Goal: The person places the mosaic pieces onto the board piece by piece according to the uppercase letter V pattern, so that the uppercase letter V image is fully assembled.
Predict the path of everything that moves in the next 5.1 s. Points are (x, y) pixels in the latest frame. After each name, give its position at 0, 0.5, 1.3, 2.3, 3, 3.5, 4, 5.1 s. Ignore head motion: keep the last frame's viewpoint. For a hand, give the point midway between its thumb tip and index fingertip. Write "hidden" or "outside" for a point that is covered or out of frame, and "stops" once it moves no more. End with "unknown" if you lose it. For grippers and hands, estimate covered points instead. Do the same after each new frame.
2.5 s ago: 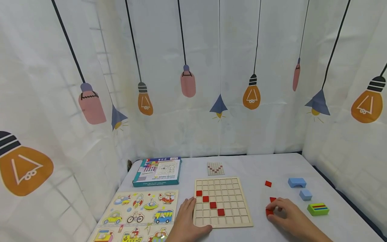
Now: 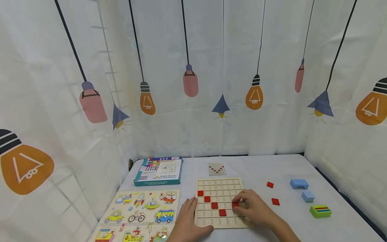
right hand: (227, 209) (222, 208) (220, 207) (238, 202) (256, 203) (267, 202) (269, 205) (265, 204)

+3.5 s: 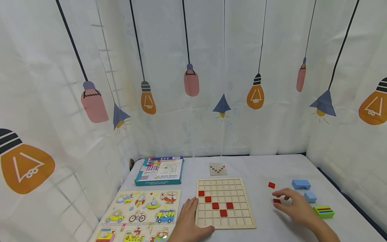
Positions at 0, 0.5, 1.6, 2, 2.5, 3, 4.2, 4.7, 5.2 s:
red square mosaic tile: (277, 202) (277, 202) (273, 201) (264, 197) (250, 193) (238, 194) (235, 198) stops
right hand: (268, 203) (270, 205) (267, 204) (257, 202) (244, 197) (230, 198) (227, 202) (231, 198) (246, 188)

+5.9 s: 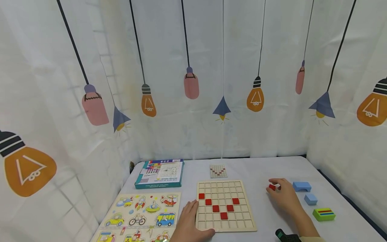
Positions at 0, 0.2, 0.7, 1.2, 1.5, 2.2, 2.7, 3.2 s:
red square mosaic tile: (272, 187) (272, 187) (272, 187) (270, 187) (265, 187) (250, 190) (241, 191) (240, 192)
right hand: (264, 187) (266, 188) (268, 189) (264, 190) (259, 191) (244, 194) (234, 195) (234, 196)

